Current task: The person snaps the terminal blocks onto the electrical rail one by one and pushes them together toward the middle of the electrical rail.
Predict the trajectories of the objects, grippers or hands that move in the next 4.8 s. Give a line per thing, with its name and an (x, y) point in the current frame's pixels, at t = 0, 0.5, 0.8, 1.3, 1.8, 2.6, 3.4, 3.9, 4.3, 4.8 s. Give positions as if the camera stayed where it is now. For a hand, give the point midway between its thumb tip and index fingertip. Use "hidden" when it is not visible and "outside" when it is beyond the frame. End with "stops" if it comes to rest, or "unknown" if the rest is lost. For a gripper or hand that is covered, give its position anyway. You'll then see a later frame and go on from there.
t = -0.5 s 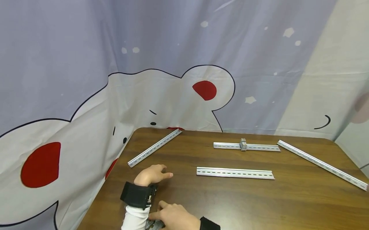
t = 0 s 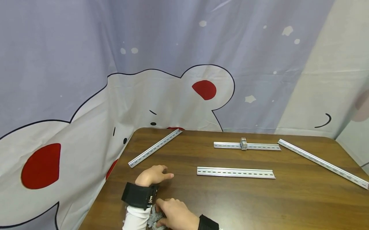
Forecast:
gray terminal block: hidden hidden hidden (157, 207) (158, 206) (185, 175) (207, 167) (204, 167) (202, 168) (201, 168)
right hand: (156, 217) (154, 209) (158, 207) (153, 203) (152, 202) (185, 176) (207, 168) (204, 171) (206, 170) (202, 170)

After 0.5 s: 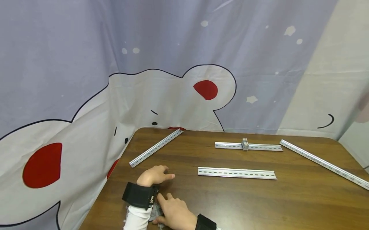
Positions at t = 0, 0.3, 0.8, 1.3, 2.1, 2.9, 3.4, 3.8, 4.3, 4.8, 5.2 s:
gray terminal block: hidden hidden (157, 207) (159, 206) (186, 175) (208, 167) (205, 168) stops
right hand: (154, 209) (158, 207) (154, 203) (152, 202) (186, 176) (208, 168) (205, 171) (207, 170) (203, 170) (202, 170) (200, 184)

